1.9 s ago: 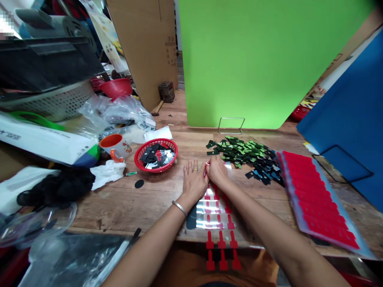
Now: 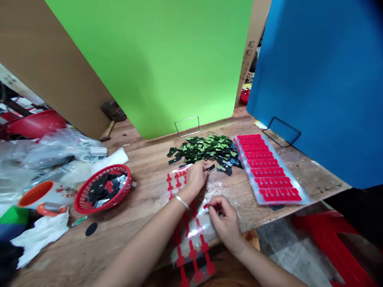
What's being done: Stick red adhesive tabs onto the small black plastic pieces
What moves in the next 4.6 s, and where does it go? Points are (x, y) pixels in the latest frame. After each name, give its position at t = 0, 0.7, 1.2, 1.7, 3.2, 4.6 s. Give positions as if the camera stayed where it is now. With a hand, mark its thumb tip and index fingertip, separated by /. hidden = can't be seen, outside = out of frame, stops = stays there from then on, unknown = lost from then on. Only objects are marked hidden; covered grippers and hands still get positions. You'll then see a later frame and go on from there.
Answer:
red adhesive tab: (206, 206) (192, 198) (183, 215) stops
small black plastic piece: (211, 168) (180, 217) (178, 218) (178, 219) (180, 215) (179, 218)
left hand: (207, 171)/(208, 168) (181, 227)/(181, 207) (183, 223)/(184, 212) (184, 224)/(186, 209) (184, 222)/(187, 209) (185, 222)/(188, 212)
right hand: (212, 209)/(210, 207) (188, 213)/(195, 199) (184, 216)/(189, 211) (183, 219)/(187, 214) (184, 218)/(187, 215) (184, 212)/(193, 197)

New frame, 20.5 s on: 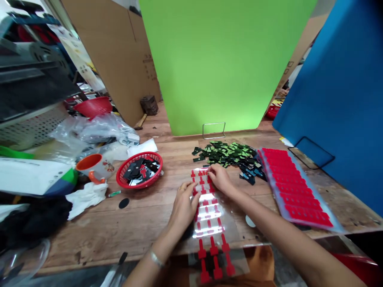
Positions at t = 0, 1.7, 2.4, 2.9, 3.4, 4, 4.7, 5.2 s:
red adhesive tab: (204, 172) (204, 172) (204, 172) (203, 171) (201, 170) (223, 170) (216, 189) (224, 189)
small black plastic piece: hidden hidden hidden hidden hidden hidden (251, 178) (213, 200)
left hand: (198, 193)/(199, 184) (203, 182)/(200, 170) (203, 182)/(200, 170) (203, 182)/(201, 170) (203, 181)/(201, 169) (203, 180)/(200, 170) (217, 191)/(217, 187) (217, 200)/(218, 196)
right hand: (211, 173)/(209, 174) (204, 169)/(203, 168) (204, 169)/(204, 165) unknown

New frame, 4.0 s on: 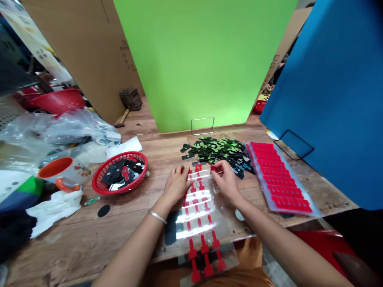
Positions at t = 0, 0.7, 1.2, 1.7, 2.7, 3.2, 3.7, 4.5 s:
red adhesive tab: (212, 167) (206, 188) (214, 187) (209, 206) (206, 205) stops
small black plastic piece: hidden (241, 173) (203, 200) (198, 208) (201, 207) (201, 206) stops
left hand: (193, 179)/(190, 168) (206, 190)/(207, 185) (207, 199)/(208, 195) (206, 214)/(205, 203) (210, 214)/(209, 201) (210, 214)/(210, 200) (209, 211)/(210, 200) (211, 210)/(211, 200)
right hand: (215, 171)/(215, 168) (241, 177)/(244, 162) (214, 206)/(218, 187) (209, 207)/(212, 206) (206, 207)/(210, 205) (206, 208)/(208, 205) (207, 207)/(208, 206) (211, 202)/(211, 204)

